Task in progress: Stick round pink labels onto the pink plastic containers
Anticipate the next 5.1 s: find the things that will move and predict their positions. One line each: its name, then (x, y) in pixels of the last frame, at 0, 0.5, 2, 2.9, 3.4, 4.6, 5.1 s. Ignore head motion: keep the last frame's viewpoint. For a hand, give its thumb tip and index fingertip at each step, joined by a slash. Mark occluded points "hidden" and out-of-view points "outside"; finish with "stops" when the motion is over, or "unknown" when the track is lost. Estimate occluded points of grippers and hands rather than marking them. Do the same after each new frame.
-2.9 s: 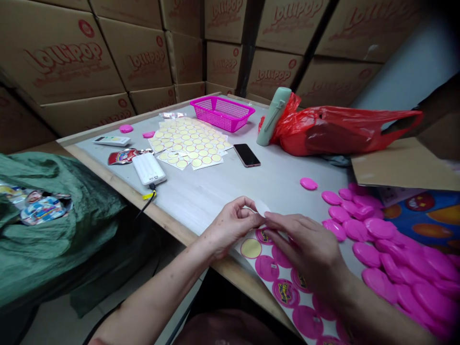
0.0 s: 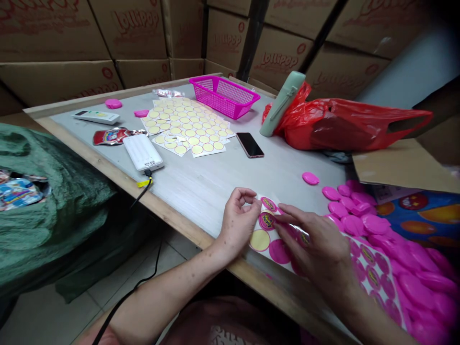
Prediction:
sheet of round pink labels: (323, 257) (269, 201) (271, 191) (277, 187) (278, 185) (262, 195) (273, 229)
round pink printed label: (300, 233) (275, 201) (280, 202) (287, 198) (291, 196) (331, 157) (243, 136)
round pink printed label: (267, 220) (252, 214) (273, 224) (278, 214) (281, 213) (304, 158) (221, 148)
round pink printed label: (269, 204) (238, 202) (254, 214) (257, 204) (263, 203) (226, 186) (223, 208)
left hand: (266, 201)/(254, 196) (258, 203)/(260, 198) (260, 207)/(278, 215) (278, 222)/(281, 211) (272, 223)/(277, 211) (237, 212)/(194, 168) (218, 196)/(220, 190)
right hand: (280, 223)/(278, 209) (270, 217)/(261, 200) (278, 224)/(289, 206) (287, 215)/(293, 201) (289, 213)/(300, 199) (287, 220)/(348, 173) (227, 203)/(244, 147)

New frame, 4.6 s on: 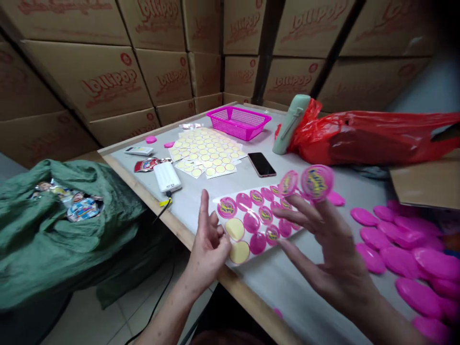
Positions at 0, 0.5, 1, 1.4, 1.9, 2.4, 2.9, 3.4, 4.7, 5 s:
sheet of round pink labels: (264, 217) (261, 253) (282, 259) (296, 268) (308, 275) (267, 234) (246, 209) stops
round pink printed label: (316, 182) (234, 166) (234, 172) (232, 211) (257, 223) outside outside outside (361, 219) (363, 219)
round pink printed label: (289, 183) (218, 176) (220, 187) (227, 199) (242, 203) (354, 200) outside outside (331, 231) (332, 231)
round pink printed label: (227, 207) (221, 228) (231, 236) (240, 242) (250, 237) (316, 244) (421, 276) outside (328, 290) (325, 292)
round pink plastic container: (335, 198) (335, 198) (335, 198) (335, 198) (335, 198) (335, 198) (334, 197) (377, 306) (310, 272) (313, 277)
left hand: (236, 232)/(201, 191) (217, 217)/(222, 211) (232, 220)/(229, 218) (243, 224)/(234, 217) (252, 227)/(243, 217) (214, 192)/(215, 188) (343, 198)/(338, 189) outside/(380, 287) (299, 258)/(311, 256) (305, 263)/(316, 261)
right hand: (285, 244)/(323, 200) (226, 223)/(230, 176) (243, 228)/(226, 188) (255, 240)/(225, 234) (265, 247)/(247, 245) (336, 250)/(411, 203) (457, 286)/outside outside (344, 288)/(367, 226) (341, 290)/(370, 227)

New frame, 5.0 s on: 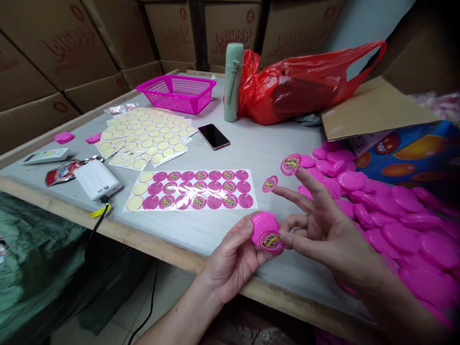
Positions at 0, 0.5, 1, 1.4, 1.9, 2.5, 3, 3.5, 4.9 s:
round pink printed label: (290, 164) (287, 166) (288, 166) (290, 165) (291, 165) (286, 166) (290, 167) (283, 166) (320, 161)
round pink printed label: (270, 184) (269, 186) (271, 187) (274, 185) (276, 182) (277, 180) (284, 170) (265, 183) hidden
round pink printed label: (270, 241) (271, 240) (272, 239) (271, 239) (272, 237) (269, 233) (268, 231) (272, 239) hidden
round pink plastic container: (264, 230) (268, 235) (269, 236) (270, 235) (270, 235) (267, 232) (266, 230) (271, 237) (147, 170)
left hand: (254, 221)/(265, 215) (260, 225)/(269, 223) (260, 225)/(273, 225) (261, 225)/(272, 225) (261, 226)/(271, 224) (259, 223)/(270, 223) (254, 221)/(269, 220) (262, 227)/(272, 228) (159, 165)/(163, 159)
right hand: (280, 235)/(298, 169) (281, 234)/(292, 170) (279, 235)/(291, 169) (278, 232)/(295, 169) (278, 230)/(294, 170) (277, 230)/(287, 175) (277, 230)/(293, 176) (272, 218)/(288, 170) (305, 196)/(316, 158)

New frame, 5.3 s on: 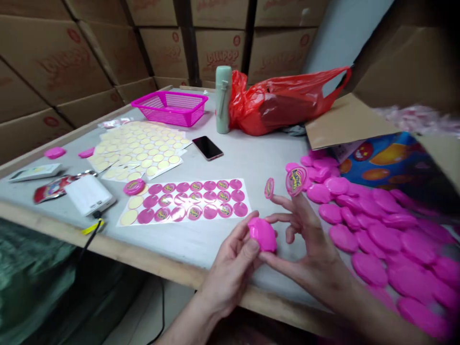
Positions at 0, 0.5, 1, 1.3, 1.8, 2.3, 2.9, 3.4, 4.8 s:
round pink printed label: (295, 180) (275, 182) (262, 194) (261, 194) (276, 185) (274, 187) (297, 176) (287, 184) (266, 199)
round pink printed label: (270, 188) (267, 231) (267, 246) (267, 244) (267, 206) (261, 211) (270, 229) (275, 226) (262, 237)
round pink plastic container: (262, 235) (254, 236) (259, 240) (258, 241) (243, 231) (253, 240) (258, 242) (259, 243) (256, 234)
left hand: (255, 236)/(256, 213) (244, 226)/(261, 226) (247, 226)/(264, 231) (247, 226)/(265, 231) (234, 221)/(251, 220) (250, 240)/(260, 224) (255, 241)/(265, 229) (255, 239)/(265, 226) (249, 229)/(259, 221)
right hand: (261, 248)/(297, 194) (278, 239)/(281, 185) (272, 239)/(265, 195) (271, 236)/(264, 196) (282, 217)/(282, 186) (273, 223)/(280, 191) (284, 224)/(298, 184) (284, 219)/(293, 185) (266, 226)/(271, 201)

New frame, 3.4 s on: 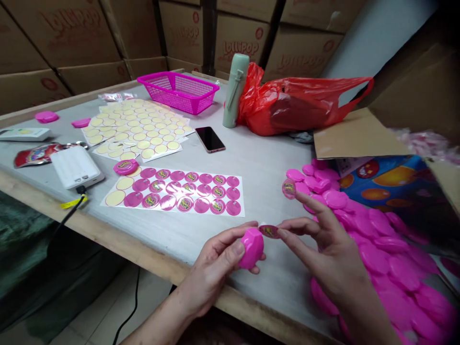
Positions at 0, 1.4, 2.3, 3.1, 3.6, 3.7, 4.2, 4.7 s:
round pink printed label: (289, 189) (264, 201) (270, 200) (265, 199) (268, 197) (268, 196) (270, 198) (308, 189)
round pink printed label: (270, 231) (254, 241) (250, 245) (250, 244) (255, 229) (255, 230) (255, 231) (252, 227)
round pink plastic container: (250, 247) (248, 237) (247, 237) (248, 238) (245, 235) (244, 236) stops
left hand: (246, 242)/(259, 230) (242, 230)/(253, 224) (240, 235)/(248, 222) (241, 233)/(251, 223) (241, 236)/(244, 219) stops
right hand: (280, 226)/(295, 191) (261, 230)/(269, 204) (262, 241)/(276, 205) (256, 232)/(269, 205) (250, 246)/(273, 204) (249, 246)/(272, 202) (256, 242)/(275, 209) (255, 241)/(309, 197)

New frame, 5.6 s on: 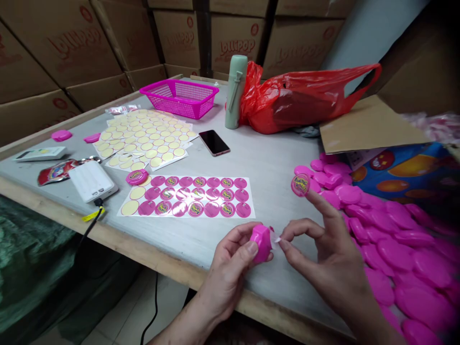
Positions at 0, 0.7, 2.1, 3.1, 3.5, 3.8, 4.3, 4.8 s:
round pink printed label: (300, 185) (285, 196) (287, 199) (279, 199) (281, 198) (274, 200) (319, 201) (293, 189)
round pink printed label: (275, 239) (274, 231) (273, 245) (272, 249) (275, 254) (272, 264) (281, 276) (282, 255)
round pink plastic container: (260, 243) (256, 240) (253, 264) (244, 248) (239, 243) (241, 258) (252, 275) (238, 254)
left hand: (258, 240)/(262, 226) (250, 236)/(253, 223) (269, 253)/(275, 254) (276, 253)/(267, 252) (268, 246)/(260, 244) (266, 252)/(257, 256) (272, 265)/(267, 259) (270, 260)/(257, 244)
right hand: (280, 238)/(303, 191) (282, 225)/(291, 200) (277, 242)/(291, 205) (276, 250)/(282, 205) (280, 243)/(285, 202) (283, 250)/(278, 202) (290, 264)/(336, 221) (289, 249)/(297, 192)

